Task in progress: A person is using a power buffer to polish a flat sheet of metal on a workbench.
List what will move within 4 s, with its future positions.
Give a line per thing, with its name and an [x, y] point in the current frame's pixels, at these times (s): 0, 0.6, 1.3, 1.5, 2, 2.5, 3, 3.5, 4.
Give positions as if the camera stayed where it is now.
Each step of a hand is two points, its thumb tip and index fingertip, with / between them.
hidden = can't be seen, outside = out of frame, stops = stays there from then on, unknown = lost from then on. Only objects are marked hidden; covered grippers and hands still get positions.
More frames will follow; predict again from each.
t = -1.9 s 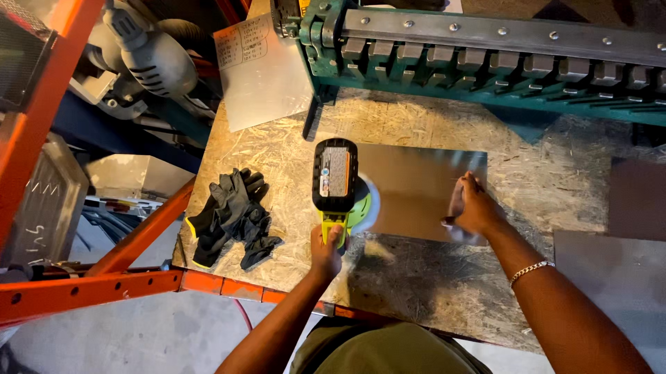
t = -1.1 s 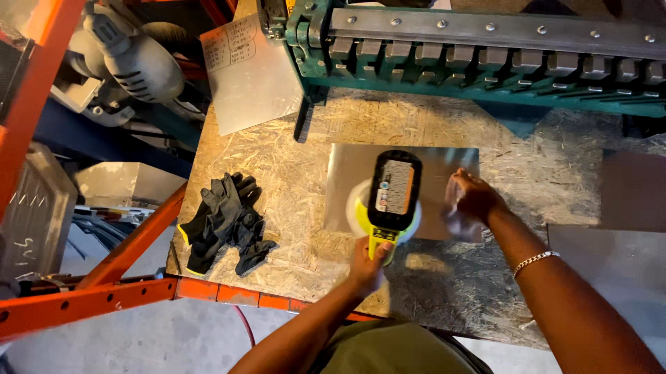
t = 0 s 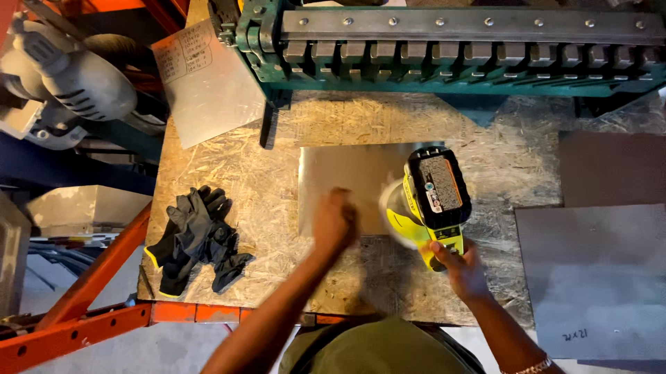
lime green cordless power buffer with black battery: [429, 205] [399, 199] [443, 192] [437, 167] [442, 144] [457, 192] [423, 194] [440, 147] [396, 142]
left hand: [339, 194]/[351, 193] [326, 199]/[327, 185] [328, 194]/[322, 184] stops
right hand: [425, 241]/[427, 247] [394, 231]/[399, 253] [440, 220]/[438, 237] [433, 189]/[435, 203] [439, 162]/[438, 179] [461, 222]/[459, 243] [422, 227]/[423, 245] [434, 169]/[435, 187] [391, 163]/[396, 177]

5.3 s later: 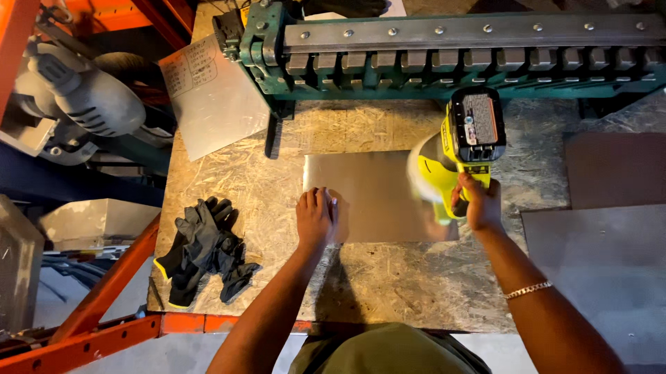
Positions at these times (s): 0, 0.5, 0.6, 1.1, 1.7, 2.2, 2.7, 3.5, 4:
lime green cordless power buffer with black battery: [461, 152] [443, 184] [432, 178] [363, 172] [410, 181] [460, 197] [407, 202] [395, 211] [459, 207]
right hand: [461, 171]/[465, 184] [445, 212]/[459, 216] [431, 207]/[443, 211] [362, 195]/[377, 221] [415, 212]/[420, 217] [464, 224]/[465, 245] [416, 237]/[422, 238] [404, 249]/[410, 250] [466, 238]/[465, 255]

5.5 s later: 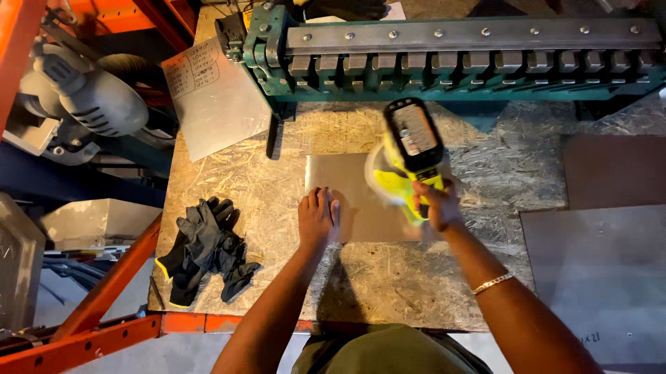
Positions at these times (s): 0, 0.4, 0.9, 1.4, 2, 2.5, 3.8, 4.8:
lime green cordless power buffer with black battery: [408, 158] [456, 157] [454, 212] [440, 173] [386, 162] [417, 175] [373, 196] [442, 204]
right hand: [413, 180]/[425, 185] [461, 176]/[470, 184] [458, 249]/[458, 260] [434, 198]/[435, 224] [388, 187]/[400, 204] [419, 201]/[428, 210] [380, 225]/[392, 244] [444, 238]/[444, 250]

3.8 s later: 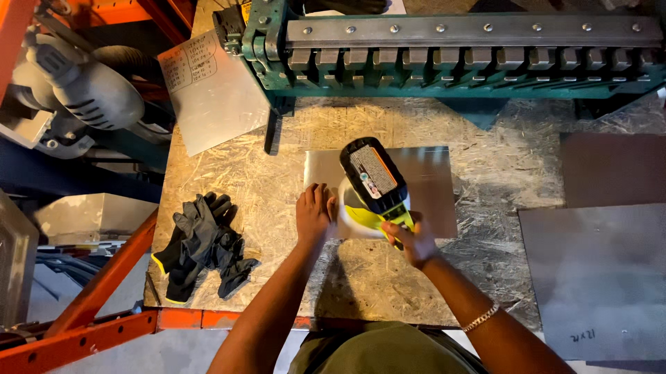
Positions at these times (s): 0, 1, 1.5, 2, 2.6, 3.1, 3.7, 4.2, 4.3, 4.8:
lime green cordless power buffer with black battery: [373, 192] [442, 200] [385, 205] [351, 196] [355, 194] [369, 202] [301, 210] [306, 179] [311, 164] [351, 150]
left hand: [334, 196]/[324, 184] [335, 196]/[326, 187] [332, 199]/[322, 182] [380, 230]/[361, 223] [366, 238]/[364, 242] [382, 245]/[374, 249] [311, 247]/[312, 257] [318, 213]/[319, 225] [321, 196]/[322, 208] [361, 184]/[360, 195]
right hand: [380, 221]/[392, 240] [444, 234]/[443, 247] [381, 240]/[390, 245] [342, 247]/[352, 227] [415, 232]/[424, 190] [413, 233]/[421, 189] [416, 231]/[423, 192] stops

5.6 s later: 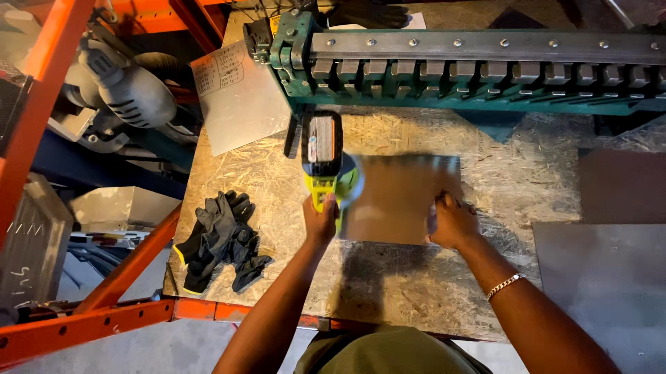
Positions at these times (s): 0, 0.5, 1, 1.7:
lime green cordless power buffer with black battery: [328, 163] [325, 219] [365, 206] [340, 152]
left hand: [332, 193]/[333, 206] [330, 259]/[333, 271] [375, 248]/[370, 253] [350, 182]/[349, 193]

